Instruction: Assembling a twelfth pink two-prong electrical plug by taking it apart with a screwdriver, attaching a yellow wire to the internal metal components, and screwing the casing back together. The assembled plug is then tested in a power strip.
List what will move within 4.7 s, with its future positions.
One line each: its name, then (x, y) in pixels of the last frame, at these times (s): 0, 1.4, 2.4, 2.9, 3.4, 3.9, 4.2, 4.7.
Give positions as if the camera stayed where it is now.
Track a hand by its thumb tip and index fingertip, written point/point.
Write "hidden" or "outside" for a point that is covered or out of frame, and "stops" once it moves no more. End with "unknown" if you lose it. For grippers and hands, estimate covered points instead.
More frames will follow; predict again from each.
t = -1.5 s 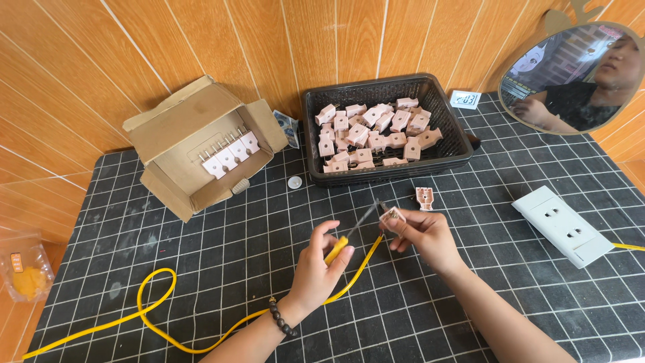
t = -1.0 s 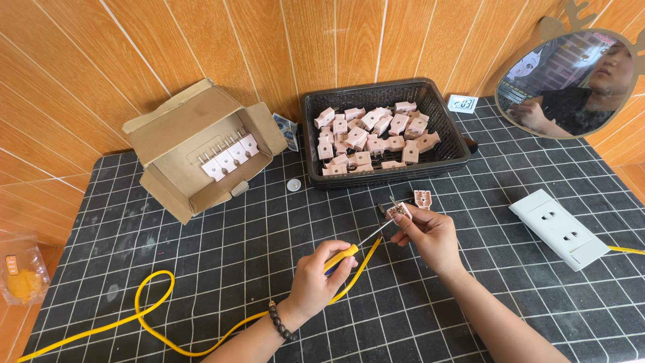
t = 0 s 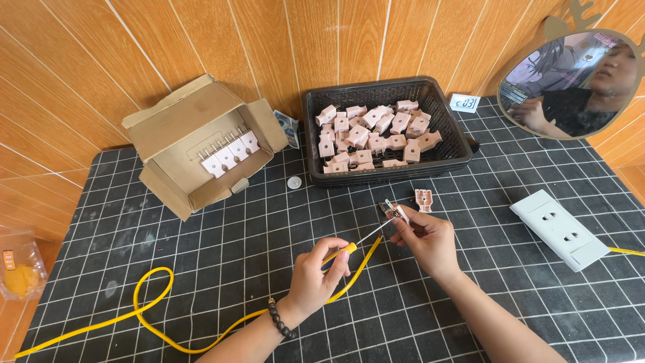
left hand: (346, 256)/(348, 249) (337, 246)/(342, 239) (345, 251)/(344, 235) (341, 251)/(338, 227) (348, 252)/(346, 228) (348, 253)/(351, 235) (350, 252)/(350, 240) (350, 257)/(355, 248)

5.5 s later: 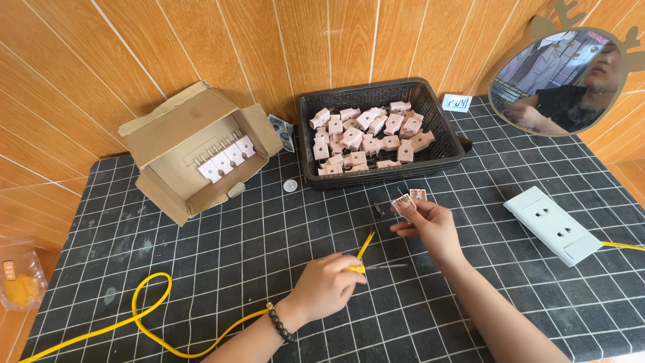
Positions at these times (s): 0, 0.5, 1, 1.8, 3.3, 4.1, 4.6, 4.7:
yellow-handled screwdriver: (359, 269) (371, 295) (323, 253) (322, 250) (352, 257) (329, 260) stops
pink plug half with prongs: (404, 206) (397, 209) (394, 213) (371, 242) (384, 222) (363, 248) (365, 254) (365, 254)
small metal prong: (378, 210) (377, 209) (364, 217) hidden hidden (347, 247) (350, 251) (350, 251)
left hand: (354, 278)/(364, 283) (363, 300)/(370, 314) (341, 251)/(346, 246) (337, 246)/(344, 245) (347, 261)/(352, 254) (339, 254)/(346, 249) (346, 257)/(352, 252) (346, 257)/(352, 251)
right hand: (400, 204)/(394, 205) (398, 208)/(388, 207) (396, 211)/(382, 210) (372, 243)/(358, 238) (385, 220)/(376, 223) (361, 261)/(357, 259) (360, 269)/(357, 266) (360, 268)/(356, 266)

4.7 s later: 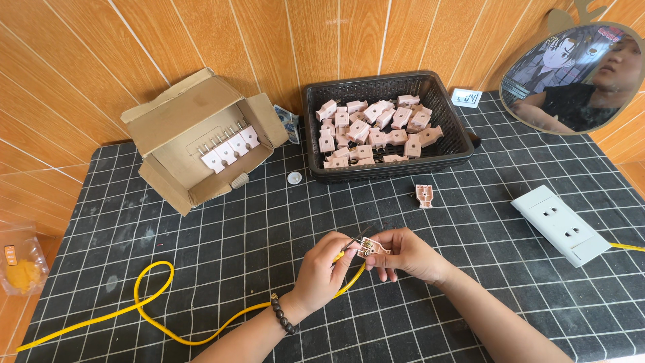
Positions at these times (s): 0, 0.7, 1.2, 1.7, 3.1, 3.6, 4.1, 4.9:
yellow-handled screwdriver: (339, 255) (338, 252) (339, 253) (340, 254) (350, 243) (342, 237) stops
pink plug half with prongs: (371, 248) (370, 248) (372, 249) (373, 251) (398, 211) (396, 210) (394, 212) (395, 217)
small metal prong: (357, 245) (357, 245) (358, 245) (360, 246) (390, 203) (389, 204) (386, 206) (384, 209)
left hand: (352, 251)/(358, 245) (349, 247)/(355, 243) (349, 248)/(354, 244) (351, 248)/(356, 243) (349, 254)/(347, 239) (343, 244)/(337, 237) (345, 245)/(339, 238) (346, 246)/(343, 236)
right hand: (366, 262)/(362, 260) (368, 254)/(366, 261) (370, 251)/(366, 260) (370, 255)/(369, 259) (395, 213)/(392, 213) (394, 213)/(391, 213) (391, 217)/(388, 216) (391, 221)/(389, 219)

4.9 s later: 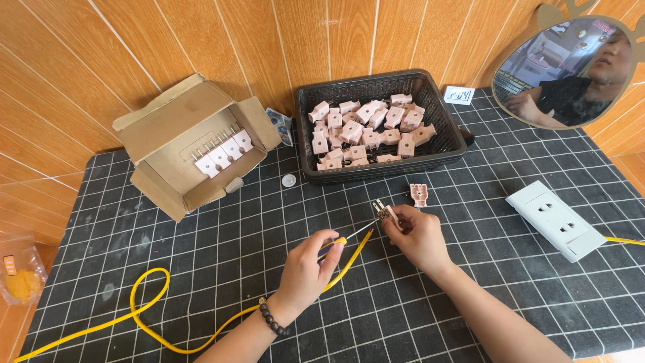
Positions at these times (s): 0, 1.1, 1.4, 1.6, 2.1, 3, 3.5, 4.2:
yellow-handled screwdriver: (341, 241) (340, 240) (339, 243) (342, 243) (342, 243) (338, 229) (328, 229) (326, 231)
pink plug half with prongs: (390, 217) (390, 217) (389, 218) (389, 218) (390, 217) (389, 215) (383, 221) (374, 225)
small metal prong: (378, 210) (378, 212) (365, 224) stops
left hand: (340, 248)/(338, 238) (341, 246)/(340, 235) (341, 248)/(339, 232) (344, 251)/(343, 238) (341, 251)/(340, 232) (333, 241)/(336, 232) (317, 240)/(333, 232) (323, 248)/(334, 237)
right hand: (386, 221)/(384, 219) (386, 223)/(382, 220) (384, 222)/(382, 220) (384, 221)/(382, 221) (385, 221)/(383, 221) (385, 218)/(383, 216) (380, 219)/(375, 221) (370, 224)/(364, 224)

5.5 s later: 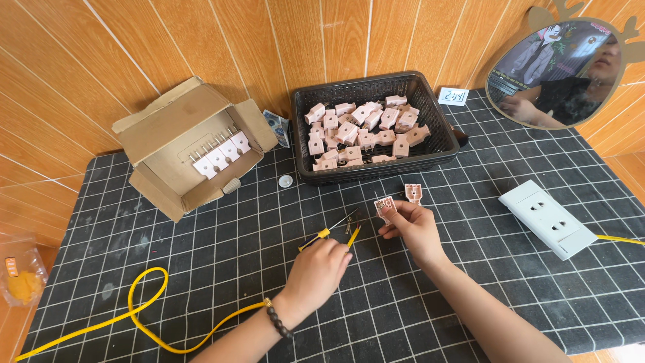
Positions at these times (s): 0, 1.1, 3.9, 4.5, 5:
pink plug cover half: (413, 193) (413, 193) hidden (373, 234) (372, 241)
small metal prong: (350, 226) hidden hidden (388, 189) (387, 192)
left hand: (350, 256)/(346, 253) (351, 233)/(345, 233) unknown
right hand: (384, 208)/(380, 210) (383, 209)/(379, 207) (393, 204)/(397, 207) (393, 201)/(384, 206) (394, 203)/(382, 208)

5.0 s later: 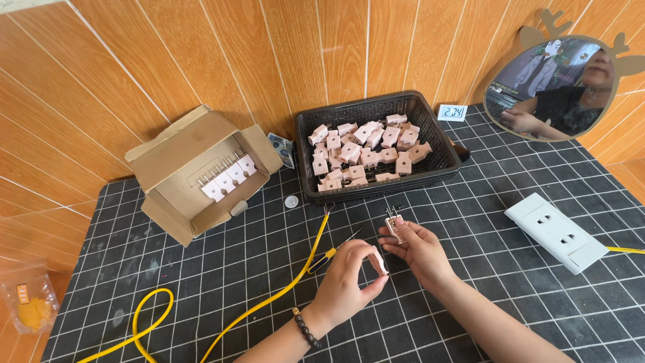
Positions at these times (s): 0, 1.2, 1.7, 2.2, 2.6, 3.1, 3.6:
pink plug half with prongs: (395, 227) (374, 246) (374, 246) (366, 245) (350, 243) (367, 255) (367, 253)
pink plug cover half: (378, 261) (371, 244) (372, 243) (368, 246) (351, 241) (367, 252) (368, 250)
small metal prong: (389, 214) hidden hidden (357, 234) (337, 228) (358, 235) (356, 234)
left hand: (385, 275)/(376, 250) (374, 259)/(365, 233) (373, 257)/(368, 237) (364, 252)/(368, 238) (341, 239)/(353, 236) (360, 249)/(369, 248) (364, 247)/(367, 244)
right hand: (398, 221)/(387, 226) (384, 239)/(364, 240) (379, 248)/(366, 236) (368, 260)/(364, 239) (393, 223)/(392, 213) (404, 216)/(403, 209) (398, 221)/(397, 217)

